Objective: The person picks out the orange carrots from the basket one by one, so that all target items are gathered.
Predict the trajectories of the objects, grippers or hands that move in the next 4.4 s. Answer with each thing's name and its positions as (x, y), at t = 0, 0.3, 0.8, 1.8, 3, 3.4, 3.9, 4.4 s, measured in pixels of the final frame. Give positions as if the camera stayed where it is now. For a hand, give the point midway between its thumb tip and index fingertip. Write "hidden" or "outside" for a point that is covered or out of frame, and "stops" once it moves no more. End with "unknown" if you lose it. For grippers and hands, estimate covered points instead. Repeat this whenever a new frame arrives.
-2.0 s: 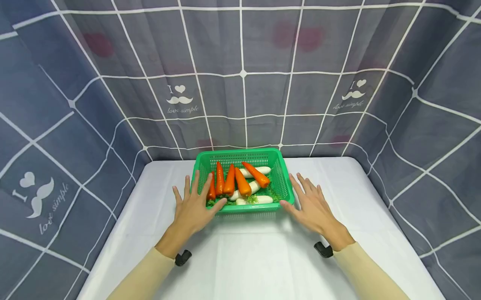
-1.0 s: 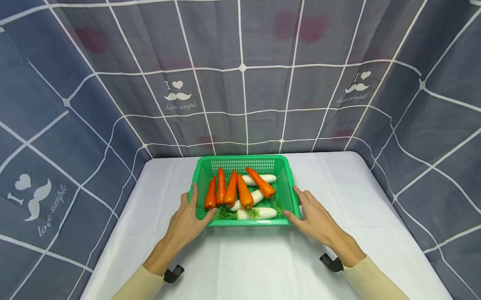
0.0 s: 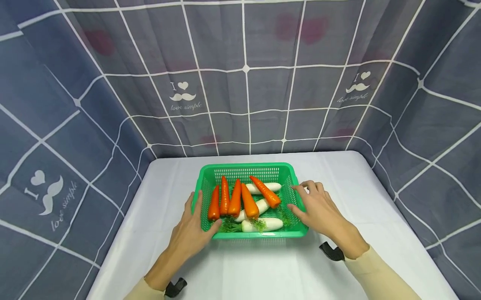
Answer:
orange carrot: (267, 193) (267, 193) (265, 192) (269, 188) (309, 169) (315, 183) (315, 192) (311, 193)
left hand: (207, 206) (209, 200) (210, 197) stops
right hand: (289, 198) (271, 190) (257, 186) (260, 183) (305, 162) (309, 177) (310, 185) (312, 184)

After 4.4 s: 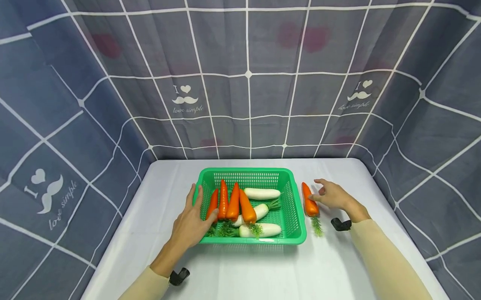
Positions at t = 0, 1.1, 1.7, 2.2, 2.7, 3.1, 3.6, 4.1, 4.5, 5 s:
orange carrot: (247, 208) (247, 208) (247, 208) (247, 207) (247, 208) (249, 209) (254, 204) (265, 196) (282, 191) (304, 188)
right hand: (312, 190) (266, 186) (242, 199) (238, 202) (238, 202) (239, 202) (245, 197) (257, 186) (275, 183) (298, 179)

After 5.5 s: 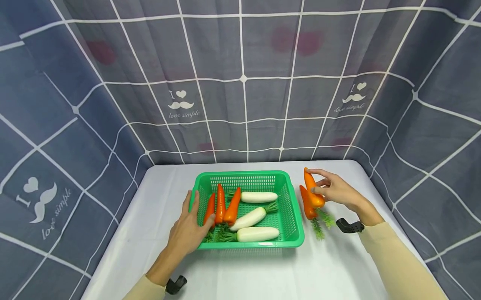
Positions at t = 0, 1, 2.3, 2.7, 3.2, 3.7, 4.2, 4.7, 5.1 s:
orange carrot: (313, 190) (320, 196) (318, 200) stops
right hand: (309, 181) (318, 191) (319, 196) (321, 191) (314, 183) (289, 178) (255, 184) (236, 196) (230, 200)

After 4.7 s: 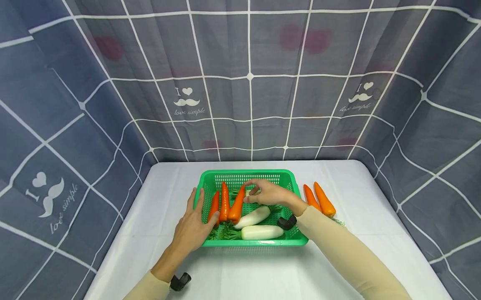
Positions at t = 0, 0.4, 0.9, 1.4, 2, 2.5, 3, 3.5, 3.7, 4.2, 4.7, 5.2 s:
orange carrot: (238, 206) (237, 206) (236, 207) (236, 207) (236, 206) (240, 200) (245, 194) (255, 191) (260, 190) (272, 188) (285, 185) (298, 184)
right hand: (241, 194) (234, 198) (230, 203) (229, 202) (230, 199) (233, 196) (236, 189) (248, 182) (254, 181) (267, 179) (280, 176) (294, 176)

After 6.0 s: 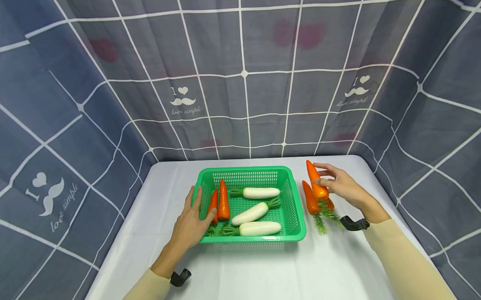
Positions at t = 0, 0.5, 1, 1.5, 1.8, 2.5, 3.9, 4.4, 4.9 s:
orange carrot: (316, 181) (329, 184) (333, 187) (334, 190) (334, 193) (333, 196) (331, 199) stops
right hand: (315, 173) (327, 176) (334, 179) (335, 184) (334, 187) (334, 190) (320, 176) (276, 176) (242, 187)

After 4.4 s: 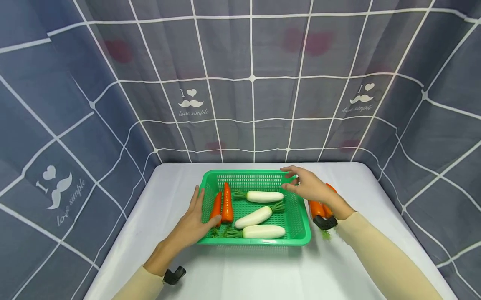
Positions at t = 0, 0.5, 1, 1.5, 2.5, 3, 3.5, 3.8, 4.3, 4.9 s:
orange carrot: (227, 203) (227, 203) (227, 203) (227, 203) (228, 202) (231, 198) (235, 194) (239, 191) (251, 184) (270, 181)
right hand: (281, 179) (247, 189) (231, 195) (225, 199) (224, 202) (226, 197) (232, 191) (236, 187) (250, 180) (269, 177)

